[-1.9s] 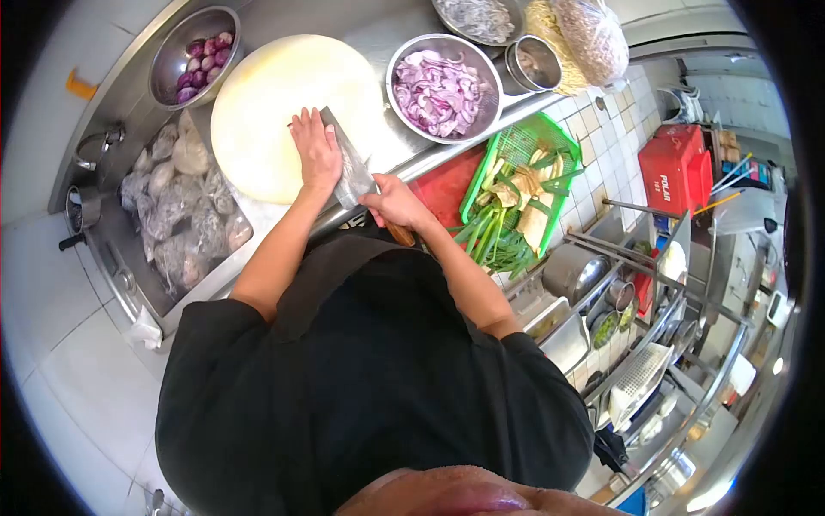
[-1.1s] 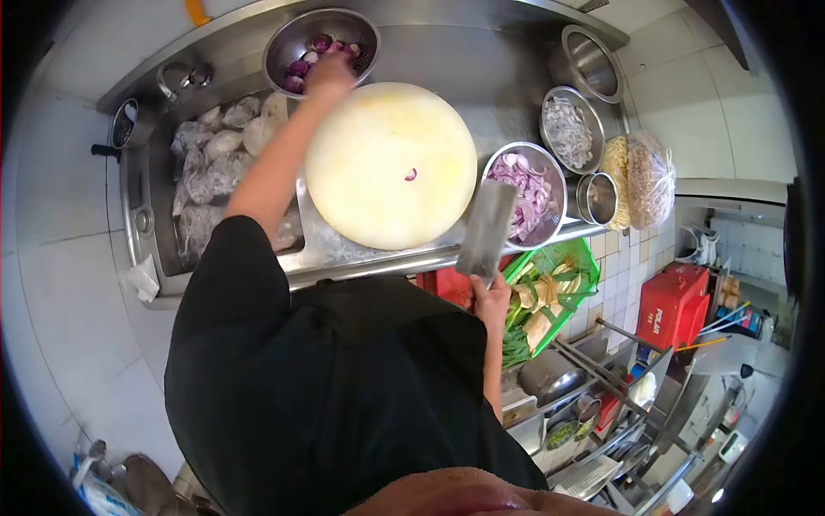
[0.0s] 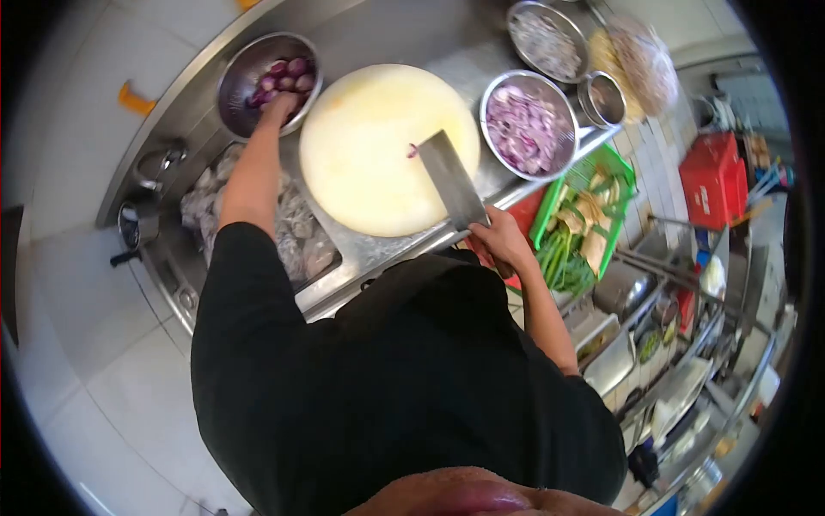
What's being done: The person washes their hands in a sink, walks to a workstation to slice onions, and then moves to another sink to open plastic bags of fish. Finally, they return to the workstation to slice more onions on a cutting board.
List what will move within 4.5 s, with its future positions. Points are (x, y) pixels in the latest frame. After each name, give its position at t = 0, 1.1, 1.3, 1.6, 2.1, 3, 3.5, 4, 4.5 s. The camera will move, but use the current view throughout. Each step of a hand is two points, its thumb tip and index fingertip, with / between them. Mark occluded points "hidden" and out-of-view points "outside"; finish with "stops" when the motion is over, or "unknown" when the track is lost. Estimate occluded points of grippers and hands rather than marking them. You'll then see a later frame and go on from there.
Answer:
steel cleaver: (452, 183) (450, 192) (454, 198) (456, 201) (448, 207) (436, 204) (448, 196) (443, 201) (439, 201)
peeled red onion: hidden (376, 150) (376, 150) (386, 151) (416, 201) (416, 199) (416, 200) (420, 196) (421, 195)
left hand: (303, 98)/(294, 97) (379, 164)/(364, 128) (376, 167)/(367, 148) (391, 163)/(385, 154) (416, 207)/(414, 198) (413, 207)/(414, 201) (417, 202)/(415, 192) (413, 205)/(420, 199) (420, 204)/(420, 198)
right hand: (472, 226)/(472, 217) (469, 234)/(472, 230) (472, 241)/(477, 235) (477, 242)/(479, 236) (475, 245)/(484, 241) (471, 242)/(478, 240) (475, 231)/(483, 227) (470, 238)/(478, 235) (468, 239)/(475, 238)

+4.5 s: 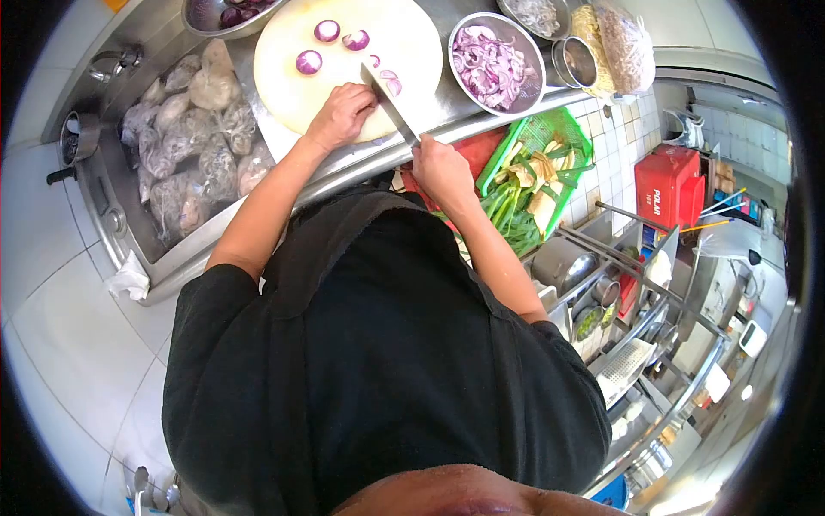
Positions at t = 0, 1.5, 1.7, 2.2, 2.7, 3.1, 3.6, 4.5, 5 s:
steel cleaver: (392, 107) (396, 104) (378, 103) (380, 103) (377, 104) stops
peeled red onion: (308, 62) (334, 79) (351, 95) (354, 95) (356, 108) stops
left hand: (371, 110)/(372, 103) (329, 87)/(330, 76) (348, 101)/(348, 86) (354, 108)/(358, 89) (347, 117)/(355, 106) (347, 117)/(353, 106) (348, 116)/(351, 106) (355, 111)/(355, 105) (354, 112)/(355, 104)
right hand: (418, 150)/(425, 152) (414, 145)/(426, 147) (407, 148)/(420, 150) (400, 141)/(412, 142) (403, 151)/(415, 152) stops

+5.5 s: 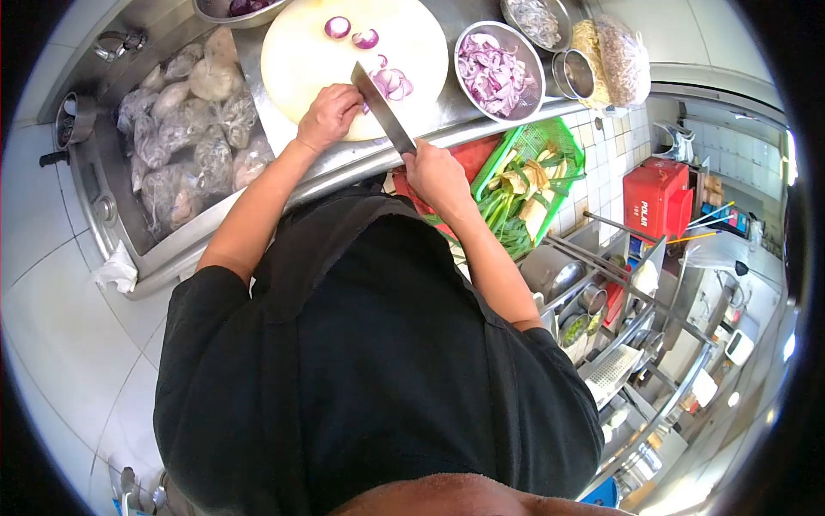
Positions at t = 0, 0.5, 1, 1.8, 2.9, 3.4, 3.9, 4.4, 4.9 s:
steel cleaver: (383, 110) (380, 135) (401, 104) (380, 105) (397, 100) (388, 108) (386, 107) (385, 110) (390, 123)
peeled red onion: (363, 107) (370, 94) (377, 81) (363, 110) (366, 101) (372, 106) (373, 108) (370, 108) hidden
left hand: (358, 107)/(360, 101) (397, 83)/(393, 75) (386, 96)/(381, 75) (354, 118)/(359, 108) (369, 108)/(362, 92) (367, 112)/(371, 105) (368, 111)/(370, 105) (365, 111)/(368, 104) (365, 42)/(373, 27)
right hand: (406, 156)/(416, 157) (395, 158)/(405, 156) (415, 143)/(424, 143) (410, 149)/(418, 149) (418, 141)/(430, 140) (414, 148)/(424, 149) (412, 149)/(422, 151) (410, 151)/(421, 152) (418, 161)/(427, 160)

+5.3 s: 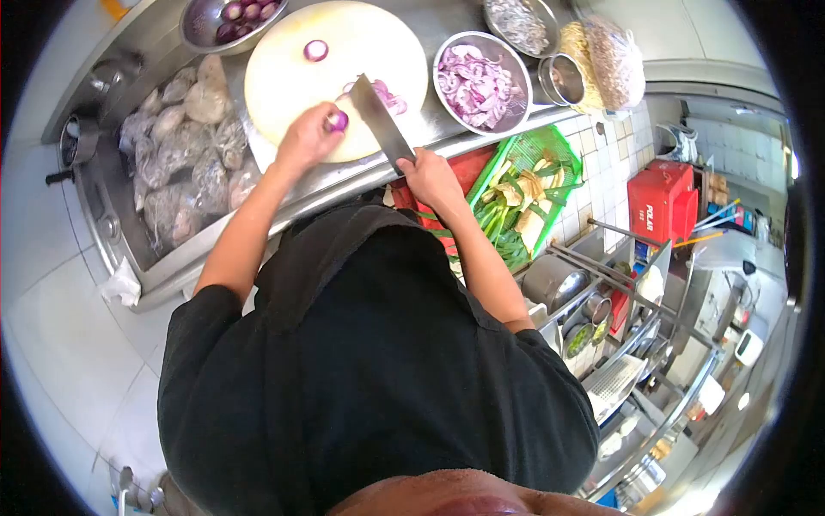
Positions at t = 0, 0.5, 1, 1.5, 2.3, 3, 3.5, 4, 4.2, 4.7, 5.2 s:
steel cleaver: (380, 121) (362, 137) (364, 121) (348, 131) (347, 133) (356, 126) (352, 128) (352, 130) (348, 132) (350, 150) (365, 120)
left hand: (340, 130)/(334, 109) (338, 137)/(333, 124) (334, 136)/(331, 121) (328, 139)/(328, 133) (328, 139)/(325, 133) (334, 135)/(336, 126) (334, 134)/(334, 127) (330, 134)/(330, 128) (330, 133)/(331, 129) (373, 106)/(369, 95) (338, 126)/(332, 114)
right hand: (400, 161)/(414, 163) (391, 177)/(403, 179) (386, 158)/(399, 157) (380, 168)/(389, 166) (377, 168)/(390, 167) (382, 168)/(392, 166) (379, 170)/(390, 169) (380, 173)/(392, 173) (376, 171)/(388, 171) (370, 178)/(383, 175) (385, 160)/(398, 156)

